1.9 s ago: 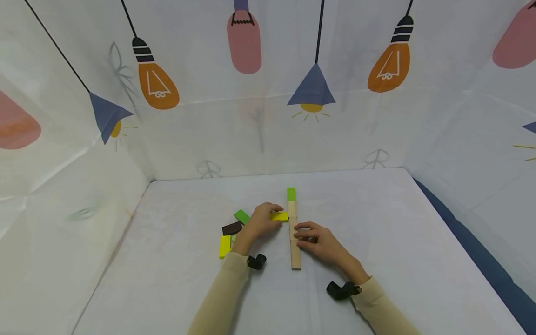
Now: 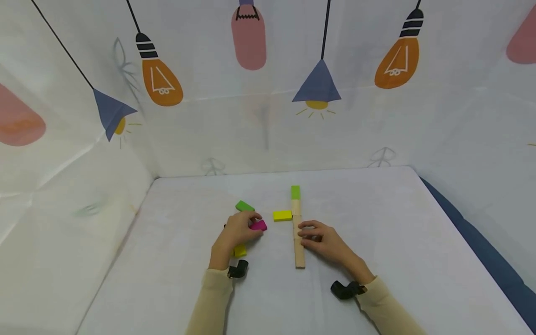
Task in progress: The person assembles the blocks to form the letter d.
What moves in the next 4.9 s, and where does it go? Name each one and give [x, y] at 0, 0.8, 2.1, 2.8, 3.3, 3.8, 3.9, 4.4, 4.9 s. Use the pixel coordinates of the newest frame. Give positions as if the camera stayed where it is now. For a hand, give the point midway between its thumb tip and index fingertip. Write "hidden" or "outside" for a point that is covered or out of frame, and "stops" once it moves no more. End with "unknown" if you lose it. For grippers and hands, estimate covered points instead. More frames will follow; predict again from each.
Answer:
left hand: [263, 229] [267, 220] [269, 222] [270, 222] [263, 214] [254, 209] [252, 207] [248, 204] [246, 207]

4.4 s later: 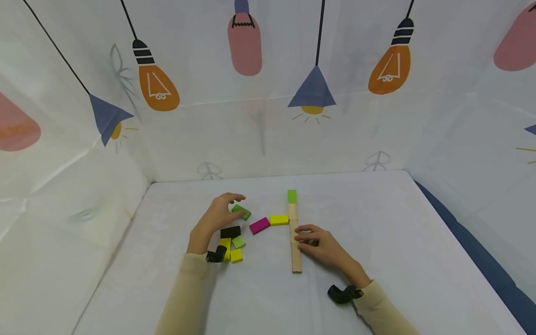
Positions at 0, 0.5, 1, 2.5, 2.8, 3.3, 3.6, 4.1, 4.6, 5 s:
green rectangular block: [241, 212] [241, 212] [242, 212] [241, 213] [240, 214] [245, 227] [251, 241] [255, 246] [239, 241] [243, 241]
left hand: [245, 208] [242, 211] [245, 214] [242, 216] [241, 217] [246, 231] [251, 246] [256, 252] [240, 245] [244, 245]

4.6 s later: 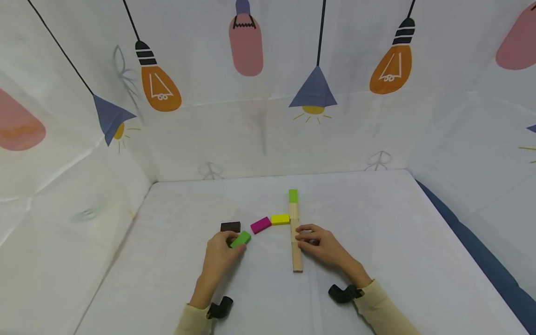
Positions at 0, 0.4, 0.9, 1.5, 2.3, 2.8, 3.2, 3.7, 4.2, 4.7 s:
dark brown rectangular block: [230, 227] [230, 227] [230, 227] [230, 227] [230, 227] [231, 226] [233, 227] [233, 226] [231, 227] [229, 238]
left hand: [241, 245] [245, 245] [246, 242] [247, 241] [232, 227] [235, 228] [237, 227] [237, 228] [236, 228] [235, 240]

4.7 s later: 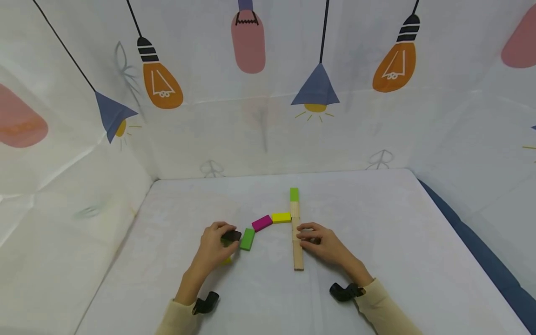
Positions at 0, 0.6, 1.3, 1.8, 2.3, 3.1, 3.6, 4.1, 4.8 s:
dark brown rectangular block: [231, 236] [243, 249] [252, 267] [250, 264] stops
left hand: [236, 238] [247, 255] [257, 275] [246, 269] [245, 266] [250, 265] [253, 266] [248, 259] [243, 242]

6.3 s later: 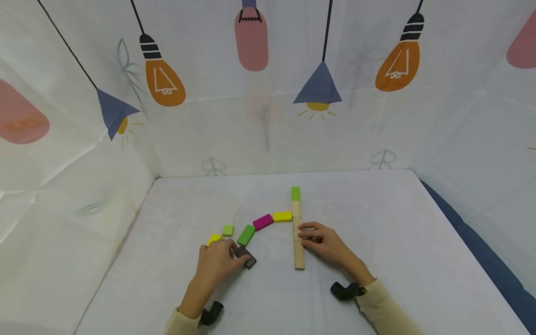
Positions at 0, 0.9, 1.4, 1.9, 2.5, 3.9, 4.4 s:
yellow rectangular block: [214, 239] [215, 241] [214, 240] [216, 236] [238, 241] [262, 251] [265, 256]
left hand: [242, 260] [215, 244] [213, 245] [218, 239] [239, 246] [266, 257] [268, 262]

